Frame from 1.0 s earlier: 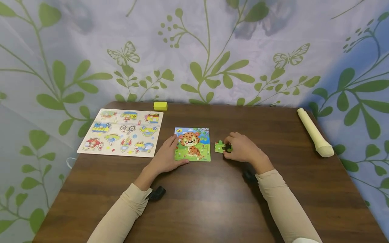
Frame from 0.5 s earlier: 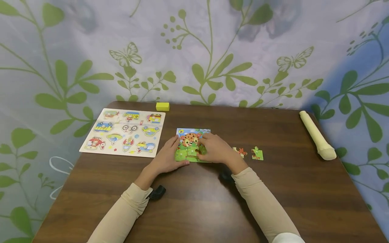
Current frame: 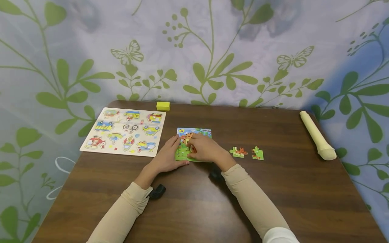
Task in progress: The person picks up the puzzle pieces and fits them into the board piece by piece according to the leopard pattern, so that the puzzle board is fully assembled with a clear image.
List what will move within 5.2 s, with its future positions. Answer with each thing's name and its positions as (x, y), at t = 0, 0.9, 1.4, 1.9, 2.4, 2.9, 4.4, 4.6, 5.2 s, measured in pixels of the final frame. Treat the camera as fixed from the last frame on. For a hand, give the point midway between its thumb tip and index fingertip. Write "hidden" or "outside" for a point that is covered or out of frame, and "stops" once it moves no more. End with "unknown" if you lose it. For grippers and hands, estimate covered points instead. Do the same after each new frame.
orange leopard body puzzle piece: (238, 153) (238, 153) (238, 153) (238, 153) (238, 153) (238, 152) (199, 151) (196, 152) (194, 152)
right hand: (190, 153) (187, 152) (186, 154) (220, 147) (246, 154) (245, 155) (206, 153) (202, 154) (201, 156)

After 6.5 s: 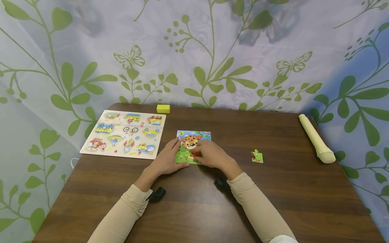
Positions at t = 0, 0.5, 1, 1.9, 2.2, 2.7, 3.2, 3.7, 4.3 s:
green puzzle piece with leopard tail: (257, 157) (257, 157) (257, 157) (257, 157) (257, 157) (257, 157) (243, 153) (208, 155) (206, 157)
right hand: (194, 157) (194, 159) (195, 159) (251, 153) (266, 159) (264, 160) (249, 157) (215, 158) (209, 158)

